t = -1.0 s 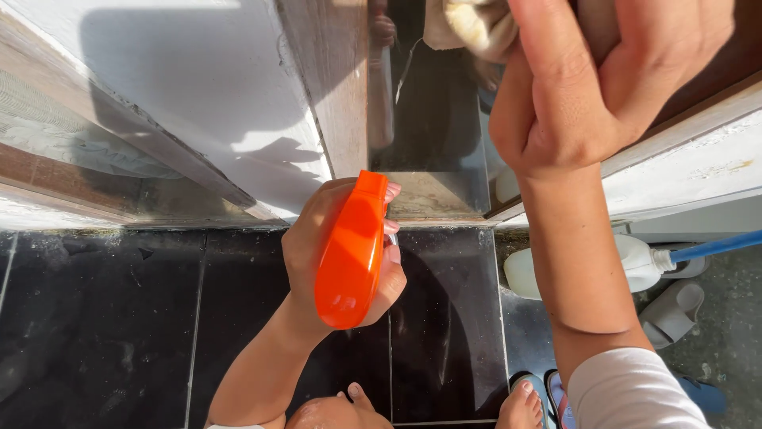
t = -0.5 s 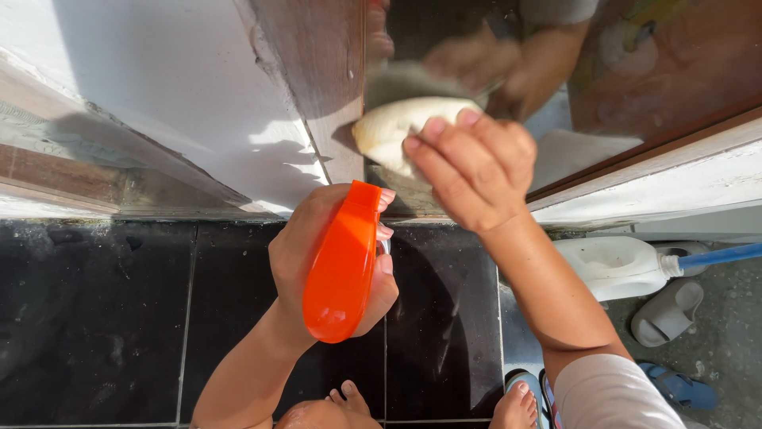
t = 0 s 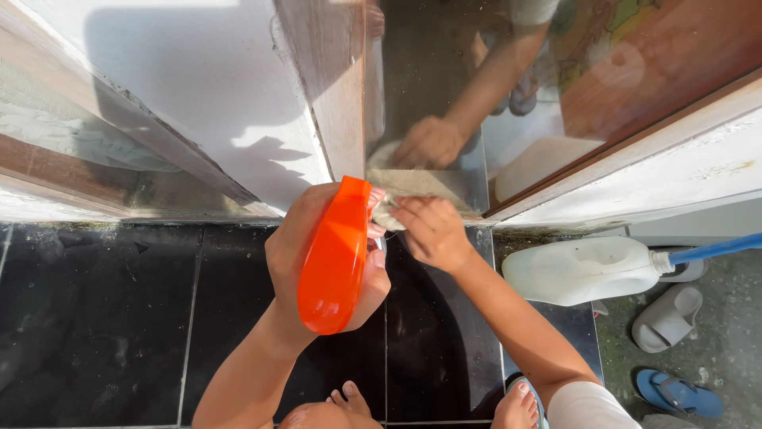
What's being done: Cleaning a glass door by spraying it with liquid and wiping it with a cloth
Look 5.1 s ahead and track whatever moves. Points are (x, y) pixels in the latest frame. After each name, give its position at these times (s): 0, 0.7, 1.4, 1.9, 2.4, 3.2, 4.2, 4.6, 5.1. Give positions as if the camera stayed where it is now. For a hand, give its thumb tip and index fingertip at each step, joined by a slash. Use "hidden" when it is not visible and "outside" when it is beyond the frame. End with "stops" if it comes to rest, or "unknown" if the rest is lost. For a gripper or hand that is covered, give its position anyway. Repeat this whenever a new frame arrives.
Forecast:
spray bottle with orange head: (335, 257) (342, 263) (354, 255) (351, 255) (419, 252) hidden hidden hidden hidden
cream cleaning cloth: (391, 212) (393, 174) (472, 140) (402, 229) (436, 219) hidden hidden hidden hidden
left hand: (371, 242)/(373, 208) (376, 245)/(382, 220) (386, 248)/(393, 222) (378, 250)/(383, 218) (453, 245)/(451, 208) unknown
right hand: (409, 224)/(393, 209) (399, 196)/(392, 181) (494, 152)/(479, 141) (412, 234)/(401, 227) (443, 226)/(437, 221) unknown

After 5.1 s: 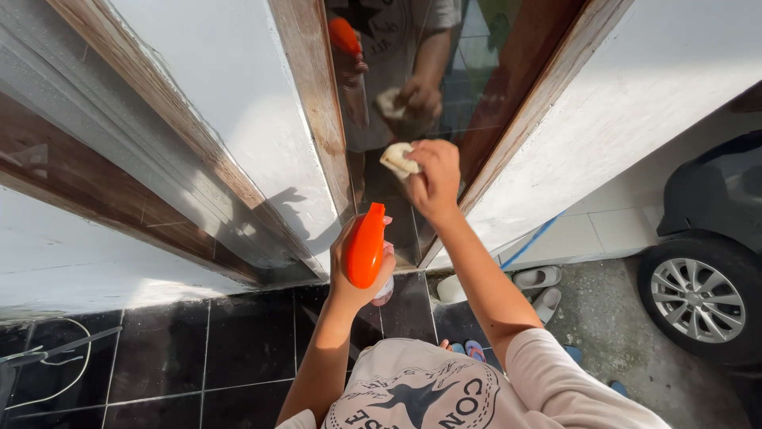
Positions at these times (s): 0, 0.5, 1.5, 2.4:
spray bottle with orange head: (367, 248) (358, 248) (361, 253) (386, 275)
cream cleaning cloth: (400, 160) (395, 51) (361, 48) (411, 237)
left hand: (394, 248)/(382, 216) (378, 247)/(381, 228) (390, 254)/(377, 226) (410, 280)/(405, 251)
right hand: (419, 160)/(409, 155) (419, 65)/(403, 58) (389, 69)/(360, 67) (425, 240)/(410, 227)

